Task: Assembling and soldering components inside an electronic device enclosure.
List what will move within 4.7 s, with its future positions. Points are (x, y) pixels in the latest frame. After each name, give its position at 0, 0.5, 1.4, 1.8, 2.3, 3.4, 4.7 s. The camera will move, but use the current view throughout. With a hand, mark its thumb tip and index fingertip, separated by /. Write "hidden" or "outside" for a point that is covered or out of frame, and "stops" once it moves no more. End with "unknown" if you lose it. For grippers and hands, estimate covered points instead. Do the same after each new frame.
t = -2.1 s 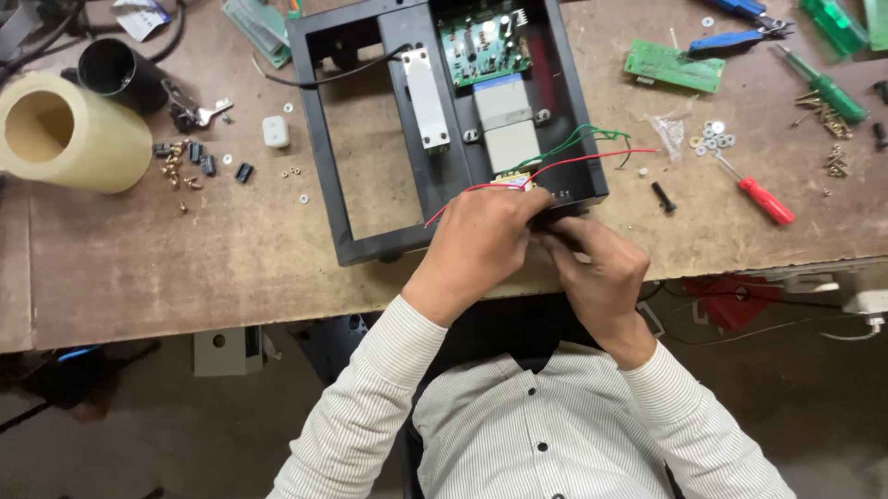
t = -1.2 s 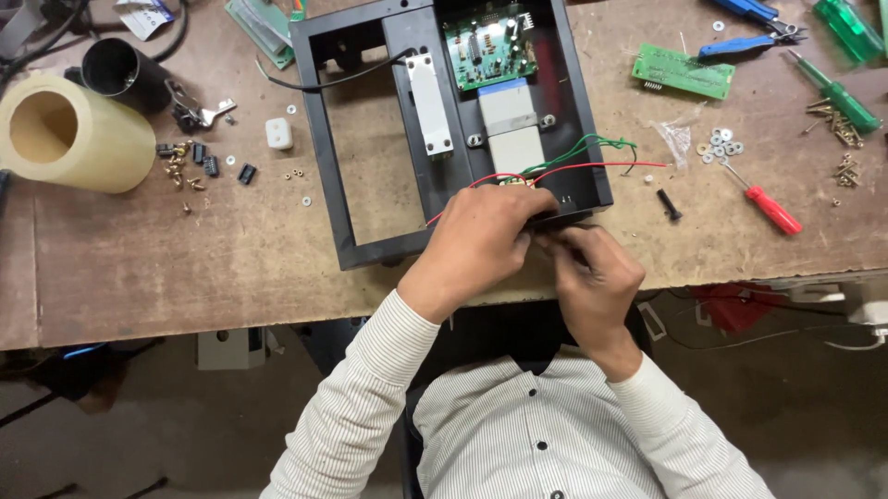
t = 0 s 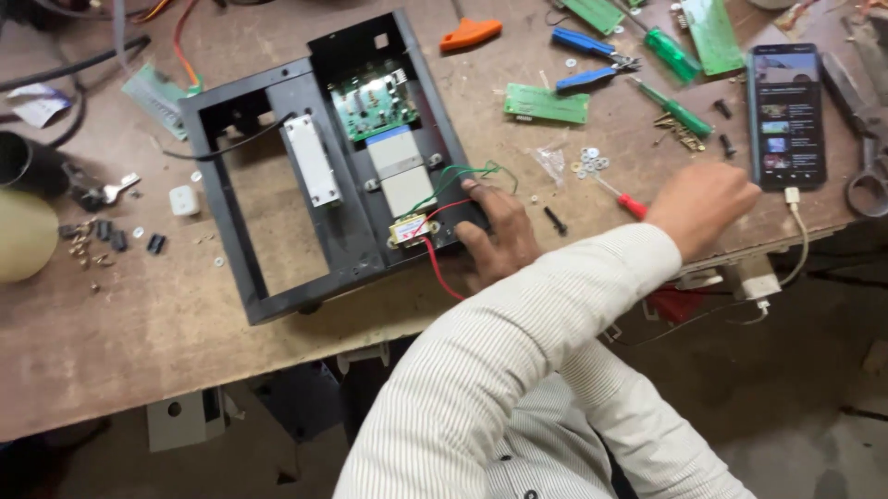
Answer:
left hand: (737, 206)/(739, 201) (429, 217)/(434, 208) (418, 259)/(415, 257) (443, 237)/(440, 235) (450, 252)/(447, 246) (449, 246)/(454, 231) (430, 249)/(438, 238)
right hand: (455, 258)/(463, 225) (470, 260)/(468, 229) (471, 282)/(467, 258) (460, 286)/(466, 255) (465, 283)/(464, 250) (457, 280)/(461, 254) (470, 281)/(469, 249)

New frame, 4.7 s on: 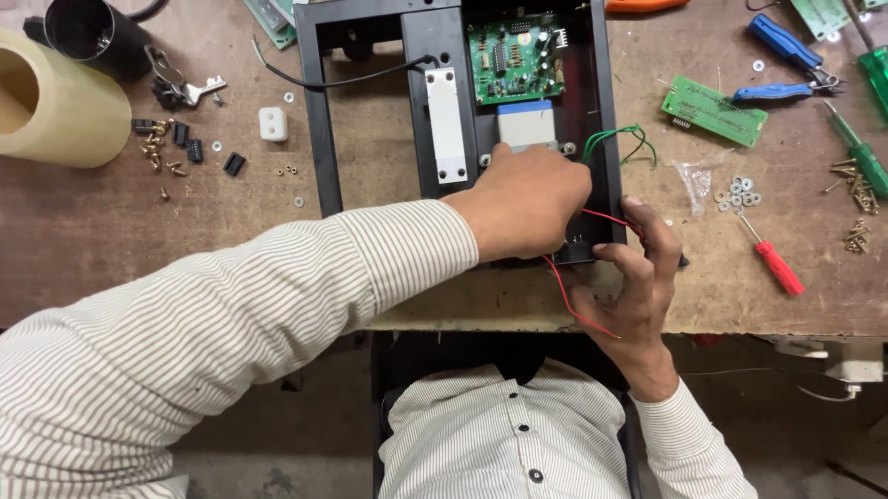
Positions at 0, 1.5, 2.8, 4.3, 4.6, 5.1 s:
left hand: (547, 226)/(556, 213) (541, 240)/(564, 227) (508, 256)/(547, 250) (507, 256)/(536, 256) stops
right hand: (579, 271)/(605, 244) (568, 268)/(607, 244) (563, 271)/(603, 250) (570, 276)/(603, 253) (573, 272)/(600, 257) (582, 280)/(600, 261)

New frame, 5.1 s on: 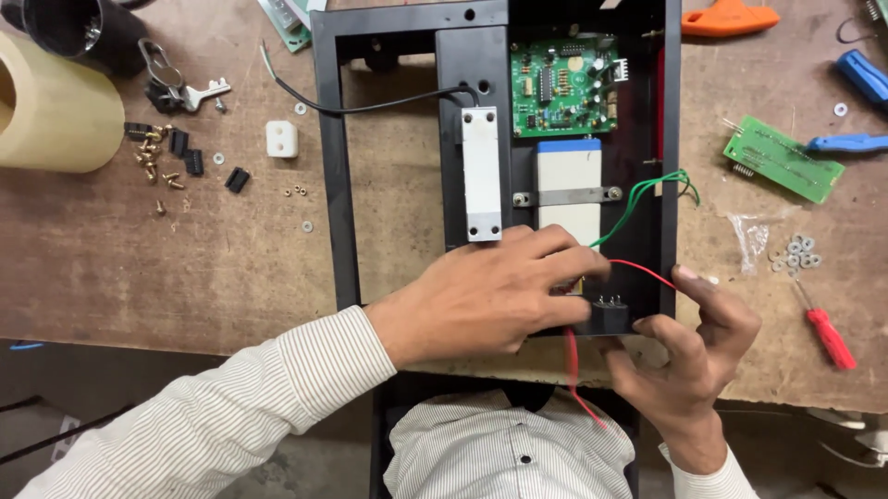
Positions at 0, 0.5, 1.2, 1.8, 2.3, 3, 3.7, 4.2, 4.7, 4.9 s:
left hand: (544, 316)/(575, 318) (542, 316)/(569, 319) (552, 305)/(596, 303) (621, 321)/(644, 292) (636, 304)/(661, 277) (632, 317)/(650, 260) (655, 320)/(646, 262) (887, 279)/outside outside outside
right hand: (623, 330)/(650, 319) (621, 332)/(648, 322) (627, 338)/(677, 315) outside (667, 322)/(673, 308) (669, 297)/(745, 290) (686, 323)/(686, 291) (635, 317)/(646, 301) (624, 343)/(696, 280) (620, 349)/(685, 278)

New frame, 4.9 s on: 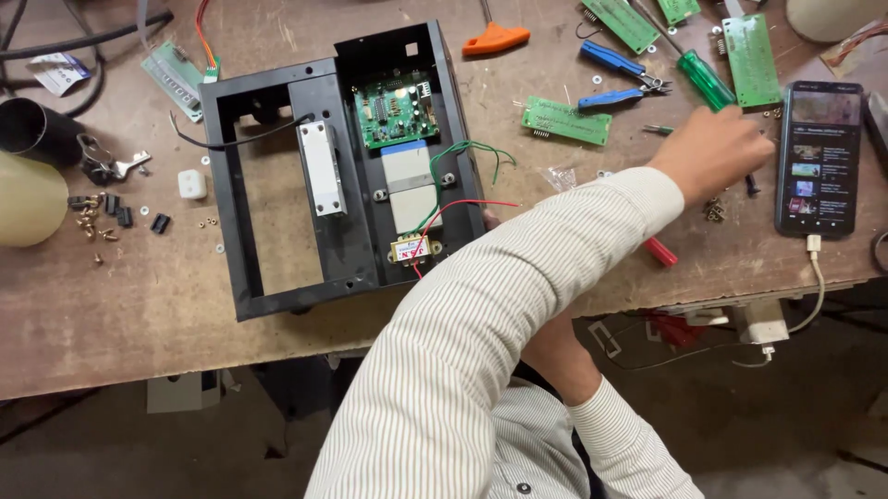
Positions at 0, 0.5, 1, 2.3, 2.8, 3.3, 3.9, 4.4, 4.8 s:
slim green screwdriver: (662, 130) (722, 163) stops
left hand: (747, 154)/(750, 149) (765, 169)/(765, 171) (758, 166)/(777, 150) (497, 255)/(487, 240) (501, 268)/(494, 261) (495, 265)/(487, 259) (503, 263)/(497, 246) (516, 261)/(504, 250) (511, 257)/(500, 244)
right hand: (473, 291)/(495, 223) (498, 302)/(503, 247) (545, 293)/(535, 276) (513, 301)/(498, 280) (508, 300)/(496, 284) (507, 300)/(491, 283) (514, 302)/(502, 285) (518, 297)/(500, 278) (512, 290)/(501, 272)

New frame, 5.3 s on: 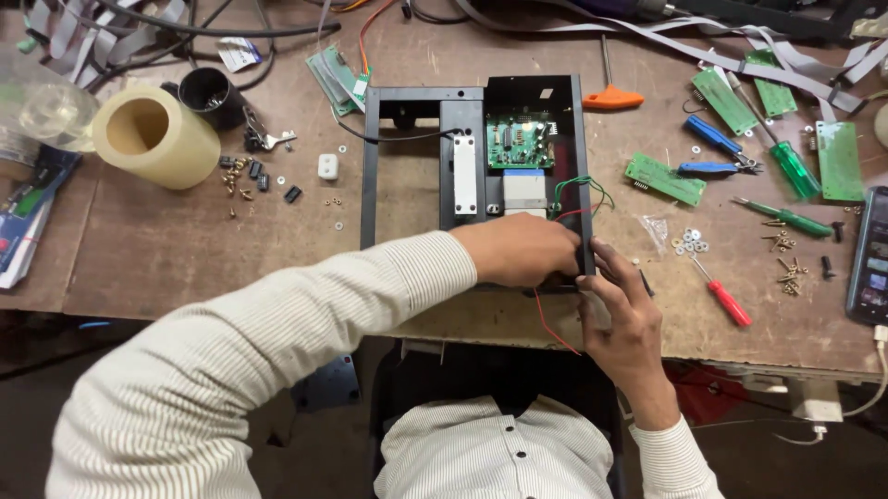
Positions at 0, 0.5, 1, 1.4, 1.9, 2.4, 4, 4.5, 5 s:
slim green screwdriver: (790, 218) (790, 218) (790, 218) (790, 218) (790, 218) (790, 218) (790, 218) (790, 218) (689, 242)
left hand: (547, 276)/(570, 276) (548, 271)/(572, 273) (548, 273)/(571, 277) (544, 272)/(566, 275) (549, 274)/(576, 274) (547, 274)/(583, 270) (564, 278)/(572, 266) (569, 245)/(573, 235) (575, 246)/(575, 237)
right hand: (583, 298)/(584, 275) (587, 296)/(586, 272) (580, 297)/(581, 273) (577, 292)/(579, 269) (583, 294)/(621, 244) (584, 295)/(617, 244) (587, 297)/(608, 246) (657, 252)/(678, 218) (741, 252)/(749, 234)

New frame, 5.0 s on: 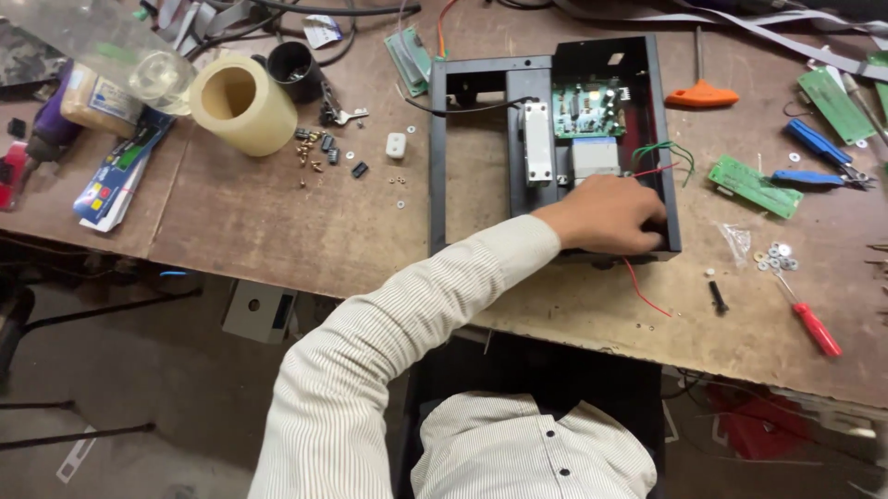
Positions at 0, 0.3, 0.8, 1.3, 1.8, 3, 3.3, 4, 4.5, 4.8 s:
slim green screwdriver: (776, 244) (713, 255) (749, 287) (698, 299) (691, 292) (684, 273) (684, 282) (678, 266) (685, 291) (679, 275)
left hand: (644, 241)/(645, 232) (646, 232)/(648, 216) (658, 223)/(655, 210) (648, 211)/(644, 207) (644, 214)/(644, 207) (661, 213)/(646, 203) (662, 214)/(647, 204) (657, 212)/(650, 203) (655, 223)/(649, 216) (654, 218)/(652, 211)
right hand: (844, 259)/(855, 240) (682, 281)/(683, 271) (749, 313)/(751, 293) (699, 303)/(710, 289) (694, 299)/(704, 289) (683, 291)/(692, 268) (696, 281)/(672, 282) (676, 286)/(685, 259) (690, 281)/(677, 265) (678, 280)/(684, 267)

